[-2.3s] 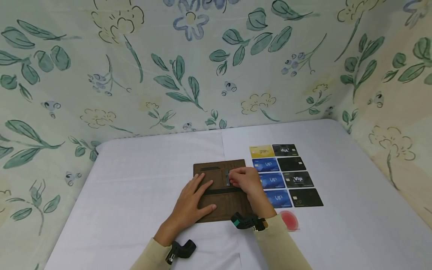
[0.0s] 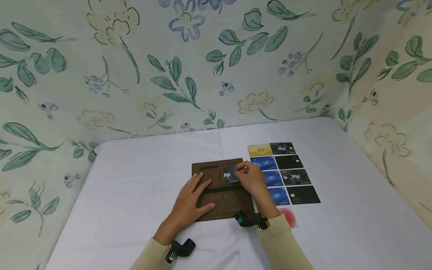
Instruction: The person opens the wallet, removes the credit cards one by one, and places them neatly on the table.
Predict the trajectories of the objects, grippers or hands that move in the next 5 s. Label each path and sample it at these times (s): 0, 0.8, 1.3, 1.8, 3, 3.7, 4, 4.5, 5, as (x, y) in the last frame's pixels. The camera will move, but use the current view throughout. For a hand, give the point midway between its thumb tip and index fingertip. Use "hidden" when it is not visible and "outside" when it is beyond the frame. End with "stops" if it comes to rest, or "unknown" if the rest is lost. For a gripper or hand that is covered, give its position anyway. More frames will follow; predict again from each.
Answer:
black VIP card: (230, 175) (232, 175) (233, 175) (234, 176) (256, 170) (296, 193) (306, 204) (315, 211) (314, 213)
right hand: (239, 171) (241, 169) (241, 170) (245, 168) (268, 161) (308, 183) (317, 193) (326, 200) (329, 208)

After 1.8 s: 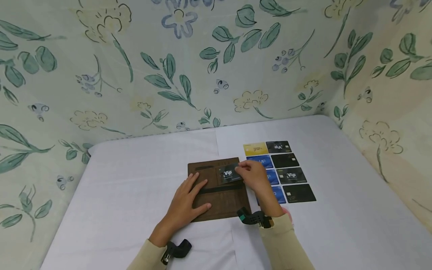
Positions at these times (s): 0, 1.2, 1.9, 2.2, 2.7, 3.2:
black VIP card: (230, 174) (252, 168) (292, 190) (302, 201) (311, 208) (310, 211)
right hand: (240, 167) (264, 159) (304, 180) (313, 190) (323, 197) (326, 205)

